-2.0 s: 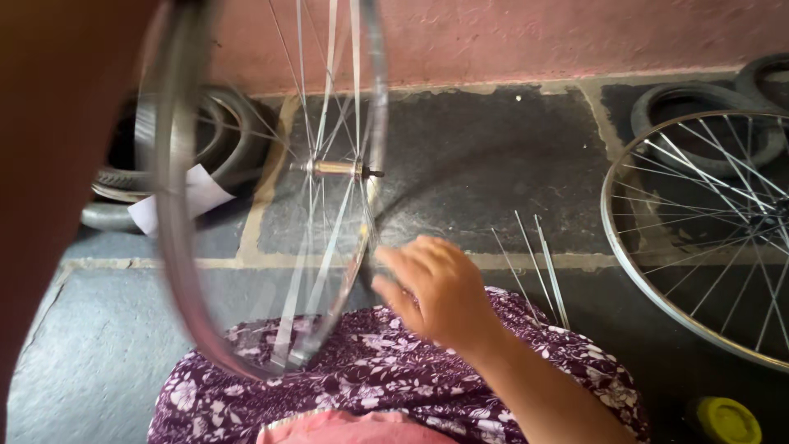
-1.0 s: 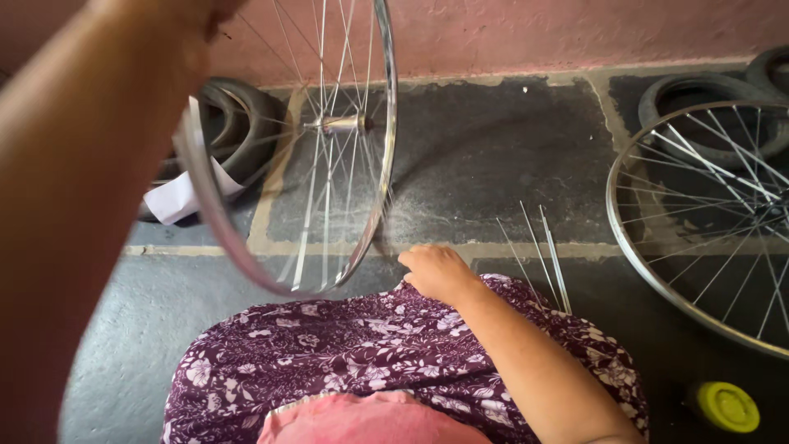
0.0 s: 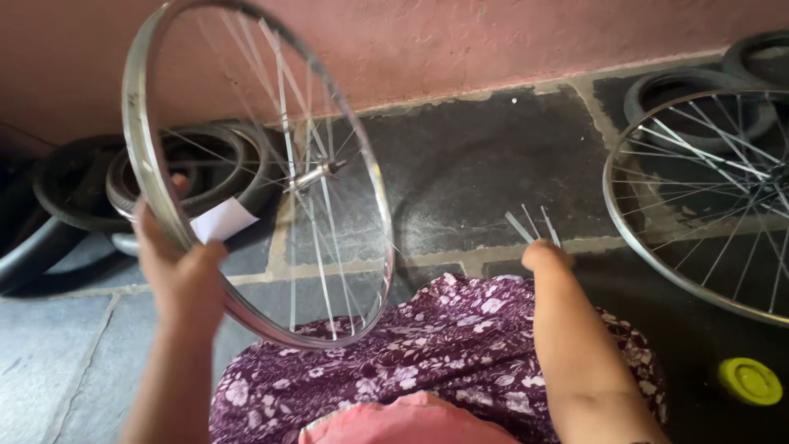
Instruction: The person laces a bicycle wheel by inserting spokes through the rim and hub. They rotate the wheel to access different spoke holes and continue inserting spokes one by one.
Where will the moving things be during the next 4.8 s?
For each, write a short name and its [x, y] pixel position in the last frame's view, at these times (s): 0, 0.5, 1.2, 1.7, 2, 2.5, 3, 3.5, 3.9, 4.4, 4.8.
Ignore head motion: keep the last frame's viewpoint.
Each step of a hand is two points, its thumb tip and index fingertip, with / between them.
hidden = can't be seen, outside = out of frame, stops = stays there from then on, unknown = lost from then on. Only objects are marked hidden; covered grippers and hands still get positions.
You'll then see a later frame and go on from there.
partly laced silver bicycle wheel: [308, 176] [358, 183] [342, 169] [330, 195] [342, 195] [360, 191] [369, 193] [367, 193] [365, 195] [374, 194] [386, 196]
bunch of loose metal spokes: [535, 232] [555, 249] stops
left hand: [216, 253]/[167, 184] [312, 328]/[273, 294] [257, 162]/[202, 108] [216, 257]/[188, 176] [207, 306]/[176, 218] [252, 269]/[235, 196] [270, 275]/[254, 204] [274, 280]/[258, 205] [281, 281]/[266, 217] [292, 273]/[268, 205] [321, 283]/[291, 215]
right hand: [534, 258]/[540, 252] [477, 246]/[479, 224] [472, 271]/[471, 254] [470, 274]/[468, 257] [475, 277]/[474, 260] [466, 276]/[465, 255] [431, 150]/[454, 137] [402, 154]/[404, 114] [382, 175]/[354, 132] [403, 183]/[377, 131] [410, 182]/[387, 140]

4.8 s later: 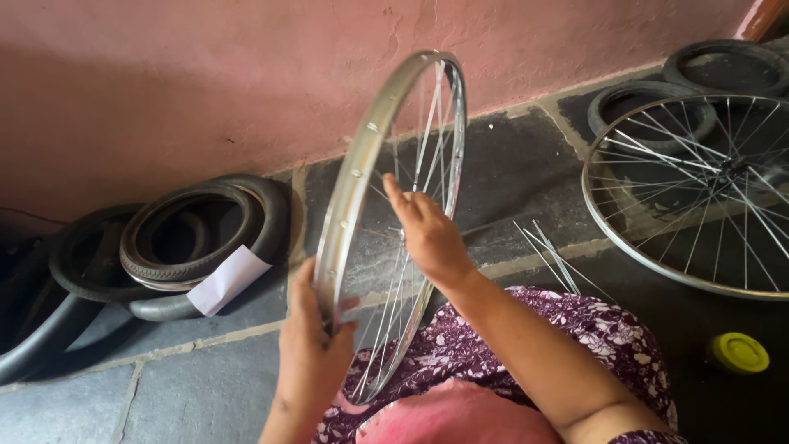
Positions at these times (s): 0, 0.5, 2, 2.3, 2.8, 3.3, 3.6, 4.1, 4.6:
partly laced silver bicycle wheel: [394, 232] [419, 228] [421, 222] [415, 233] [388, 230] [421, 217] [426, 214] [417, 219] [387, 215]
left hand: [346, 321]/[312, 261] [376, 335]/[354, 286] [422, 333]/[378, 268] [422, 257]/[403, 180] [404, 327]/[377, 244] [443, 193]/[440, 169] [473, 171]/[459, 151] [468, 176]/[450, 153] [310, 206]/[314, 170]
right hand: [412, 215]/[389, 181] [435, 204]/[446, 210] [425, 201]/[414, 186] [432, 206]/[414, 195] [400, 250]/[391, 248] [469, 236]/[472, 213] [493, 271]/[498, 257] [480, 253]/[484, 254] [552, 234]/[551, 223]

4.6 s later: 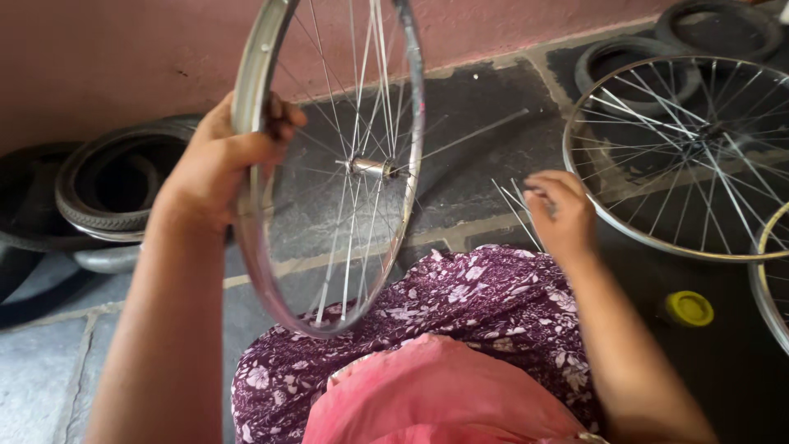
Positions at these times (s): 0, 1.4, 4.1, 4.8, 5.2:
partly laced silver bicycle wheel: [364, 166] [344, 165] [364, 169] stops
left hand: [277, 152]/[282, 111] [204, 144]/[217, 119] [228, 174]/[247, 130] [235, 174]/[241, 135] [269, 196]/[285, 156]
right hand: [530, 195]/[531, 183] [625, 310]/[633, 295] [720, 386]/[718, 401] outside [493, 186]/[495, 194]

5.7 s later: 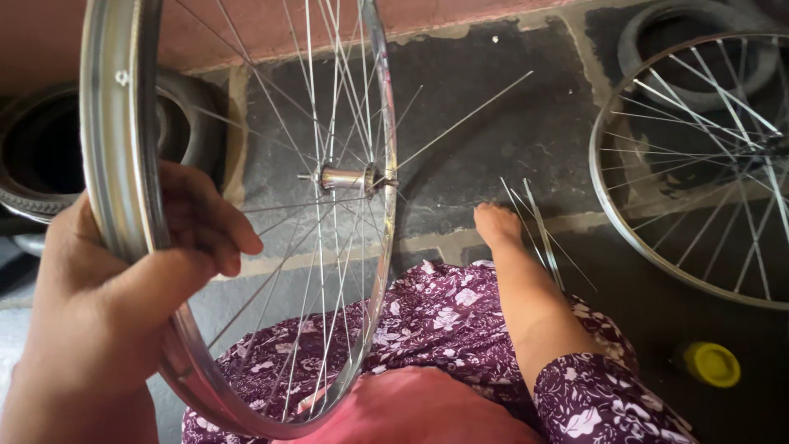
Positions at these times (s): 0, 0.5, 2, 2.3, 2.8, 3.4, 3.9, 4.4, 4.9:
partly laced silver bicycle wheel: [337, 179] [344, 178] [402, 194] [396, 198] [395, 199] [393, 211] [393, 210] [395, 208] [398, 199]
left hand: [192, 259]/[212, 204] [211, 262]/[239, 207] [453, 256]/[465, 241] [449, 248]/[463, 239] [459, 251]/[472, 240] [461, 248]/[471, 235] [459, 243]/[474, 232] [459, 254]/[476, 237] [465, 256]/[484, 253]
right hand: [481, 210]/[484, 211] [473, 203]/[476, 201] [460, 387]/[467, 378] [482, 391]/[488, 385] [521, 303]/[526, 295] [484, 283]/[489, 280] [485, 293]/[477, 285] [487, 314]/[475, 294] [476, 167]/[436, 141]

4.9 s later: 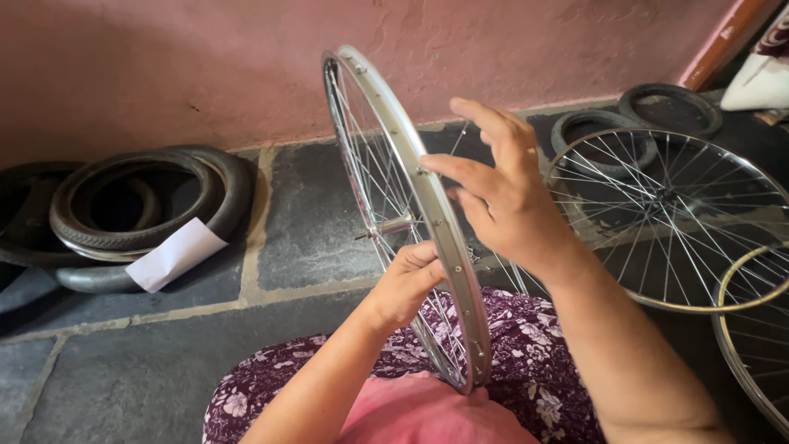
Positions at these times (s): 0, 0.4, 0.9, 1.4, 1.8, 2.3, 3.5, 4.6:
partly laced silver bicycle wheel: [399, 223] [401, 224] [399, 223] [397, 223] [396, 224] [397, 222] [345, 217] [362, 205]
left hand: [451, 264]/[465, 265] [457, 273]/[467, 263] [452, 274]/[463, 264] [449, 265]/[465, 265] [446, 265]/[461, 266] [445, 255]/[463, 254] [273, 279]/[275, 222] [310, 352]/[306, 312]
right hand: [453, 185]/[428, 161] [446, 175]/[421, 160] [493, 329]/[507, 303] [457, 368]/[482, 341] [454, 366]/[476, 344] [451, 358]/[469, 330] [353, 219]/[327, 183] [362, 201]/[358, 196]

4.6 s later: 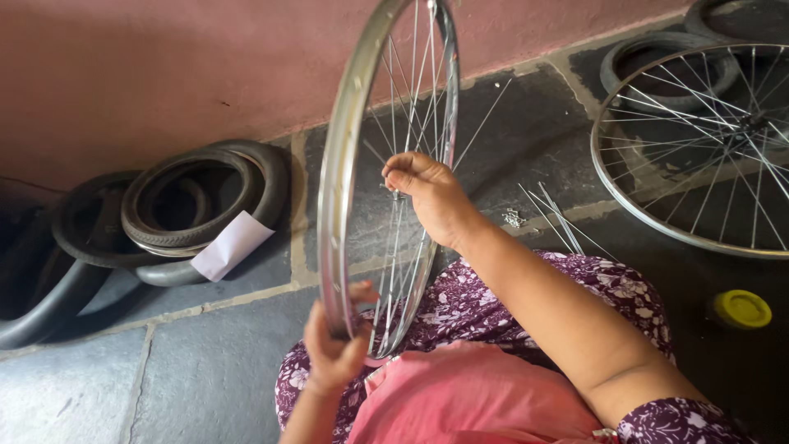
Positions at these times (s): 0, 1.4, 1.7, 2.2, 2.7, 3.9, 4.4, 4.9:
partly laced silver bicycle wheel: [394, 180] [381, 184] [381, 181] [391, 177] [423, 192] [434, 196] stops
left hand: [361, 328]/[353, 291] [287, 295]/[284, 268] [285, 286]/[284, 256] [365, 246]/[372, 220] [460, 244]/[481, 225] [501, 242]/[513, 242] [500, 239]/[514, 228] [501, 237]/[514, 230]
right hand: [394, 176]/[390, 171] [541, 230]/[542, 233] [542, 233]/[543, 237] [505, 221]/[499, 223] [500, 349]/[496, 344] [575, 270]/[579, 251] [518, 244]/[515, 227] [516, 243]/[518, 231]

